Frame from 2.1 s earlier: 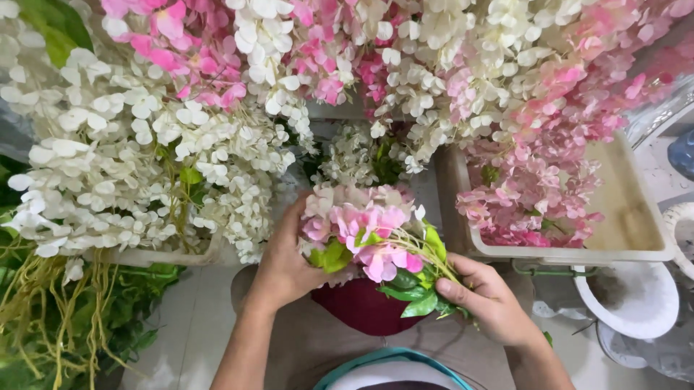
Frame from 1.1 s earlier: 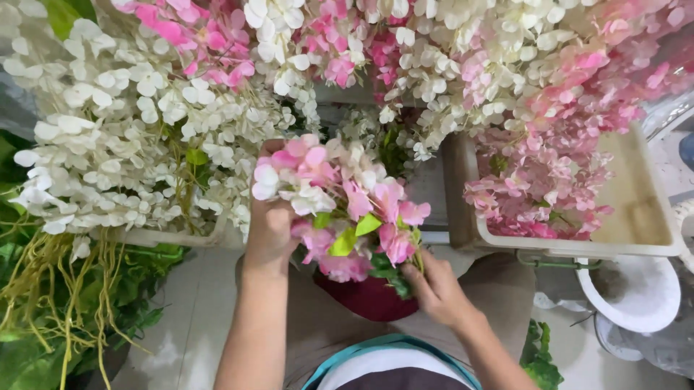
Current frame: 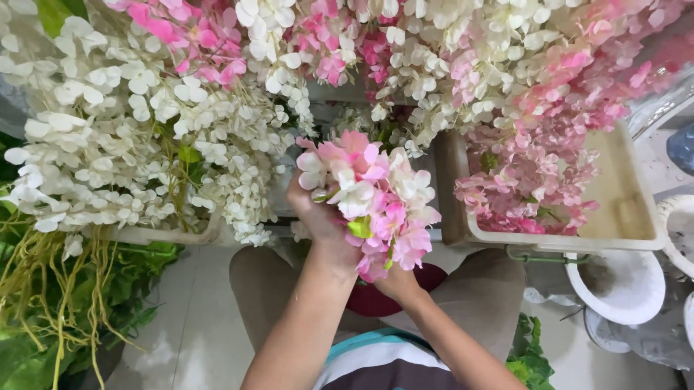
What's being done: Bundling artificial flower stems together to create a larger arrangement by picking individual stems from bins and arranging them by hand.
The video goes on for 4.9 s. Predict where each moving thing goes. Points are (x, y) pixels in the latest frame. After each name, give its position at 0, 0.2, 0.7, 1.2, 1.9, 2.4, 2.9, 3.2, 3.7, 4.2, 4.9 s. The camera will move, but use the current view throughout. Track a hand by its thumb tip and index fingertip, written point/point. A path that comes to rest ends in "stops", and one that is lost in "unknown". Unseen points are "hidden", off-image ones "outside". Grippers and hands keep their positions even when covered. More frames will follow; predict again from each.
pink and white flower bunch: (367, 204) (377, 180) (374, 150) (384, 150) (365, 128) (340, 189) (335, 146) (337, 140) (344, 138) (328, 134) (339, 154)
left hand: (319, 142)/(328, 171) (329, 140)/(332, 128) (443, 215)/(422, 170) (412, 197)/(404, 176) (418, 184)/(392, 153) (355, 206)/(330, 186) (355, 155)/(341, 163) (345, 156)/(326, 150) (337, 148)/(324, 144) (339, 155)/(321, 137) (330, 204)/(335, 166)
right hand: (342, 274)/(354, 238) (350, 266)/(361, 235) (363, 250)/(371, 227) (375, 257)/(417, 164) (367, 222)/(385, 201) (352, 270)/(360, 212) (339, 200)/(341, 162) (347, 173)/(348, 141) (340, 148)/(346, 136) (324, 144)/(325, 134) (351, 188)/(369, 164)

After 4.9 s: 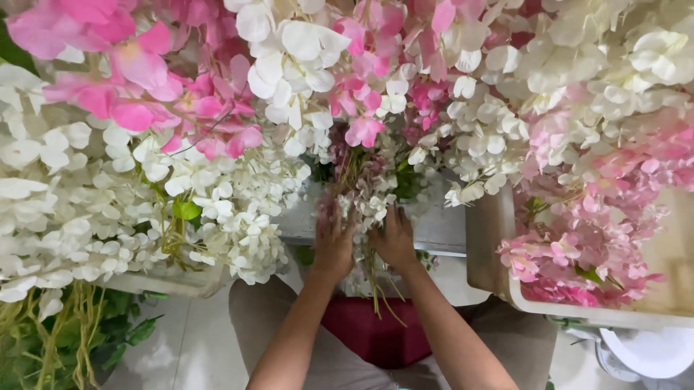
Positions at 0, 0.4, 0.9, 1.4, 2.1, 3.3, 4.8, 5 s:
pink and white flower bunch: (361, 195) (362, 197) (368, 202) (376, 208) (369, 219) (358, 282) stops
white flower sprig with lime leaves: (220, 217) (220, 217) (220, 217) (220, 217) (220, 217) (227, 200) (303, 218) (309, 213)
left hand: (346, 246)/(355, 206) (359, 249)/(352, 213) (377, 249)/(360, 234) (378, 259)/(368, 245) (362, 263)/(352, 237) (170, 268)/(193, 241) (294, 271)/(303, 250) (306, 267)/(313, 264)
right hand: (370, 227)/(392, 202) (375, 231)/(403, 204) (376, 250)/(397, 244) (387, 257)/(415, 241) (384, 255)/(400, 229) (266, 268)/(256, 242) (346, 345)/(337, 307) (350, 337)/(345, 319)

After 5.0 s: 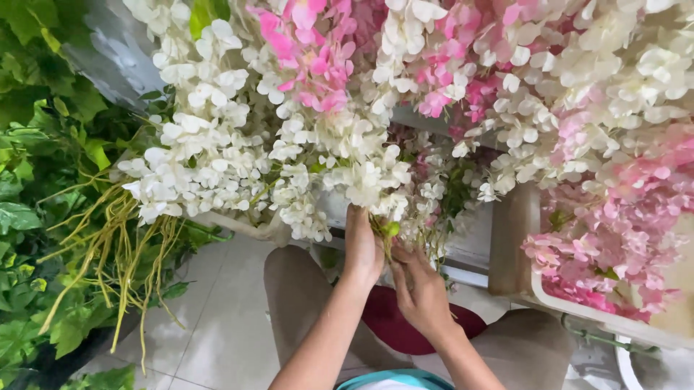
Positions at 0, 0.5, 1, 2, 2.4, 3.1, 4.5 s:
white flower sprig with lime leaves: (367, 179) (377, 184) (393, 201) (393, 207) (438, 186) (497, 185) (405, 174)
long white flower stem with green leaves: hidden hidden hidden hidden hidden (442, 245) (424, 240)
left hand: (365, 209)/(371, 207) (387, 216)/(378, 246) (382, 221)/(381, 197) (395, 168)/(384, 158) (304, 147)/(296, 130) (449, 269)/(438, 262) (425, 201)/(400, 219)
right hand: (395, 267)/(391, 254) (439, 249)/(432, 249) (487, 269)/(472, 267) (428, 247)/(422, 233) (501, 230)/(492, 233) (541, 239)/(536, 232) (422, 274)/(452, 236)

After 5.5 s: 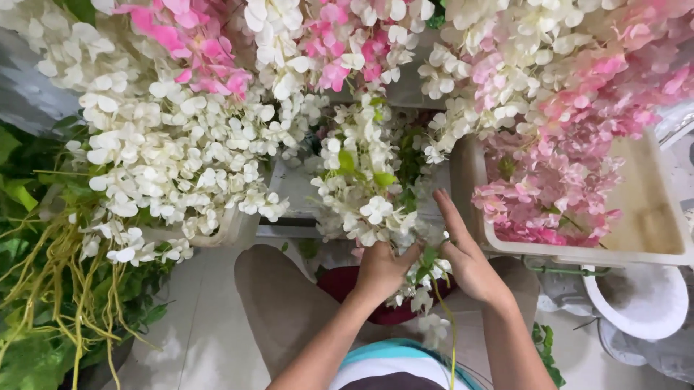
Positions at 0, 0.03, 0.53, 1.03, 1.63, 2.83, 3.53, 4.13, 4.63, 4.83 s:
white flower sprig with lime leaves: (363, 179) (367, 179) (376, 159) (364, 205) (404, 183) (381, 210) (419, 220) (426, 206) (475, 142) (476, 134)
long white flower stem with green leaves: (418, 271) (421, 273) (419, 278) (432, 297) (432, 297) (423, 283) (387, 224) (386, 229) (395, 239) (395, 242)
left hand: (425, 241)/(399, 271) (426, 244)/(402, 275) (408, 251)/(410, 232) (419, 255)/(408, 202) (310, 178)/(317, 149) (398, 255)/(431, 210) (373, 212)/(379, 200) (372, 213)/(379, 216) (377, 233)/(389, 232) (378, 236)/(391, 235)
right hand: (435, 247)/(432, 191) (432, 236)/(433, 185) (418, 214)/(418, 218) (451, 270)/(440, 267) (488, 255)/(484, 241) (422, 259)/(412, 239) (447, 261)/(465, 180) (454, 231)/(433, 200) (509, 139)/(505, 129) (519, 138)/(511, 132)

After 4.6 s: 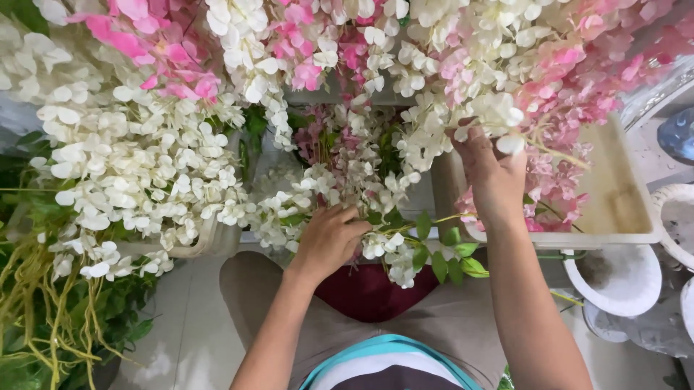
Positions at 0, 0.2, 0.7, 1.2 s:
white flower sprig with lime leaves: (445, 135) (445, 128) (412, 147) (401, 178)
left hand: (356, 231)/(368, 230) (358, 234)/(371, 233) (372, 233)/(380, 234) (369, 226)/(378, 225)
right hand: (476, 131)/(473, 122) (486, 130)/(478, 125) (451, 150)/(440, 144) (416, 178)/(419, 166)

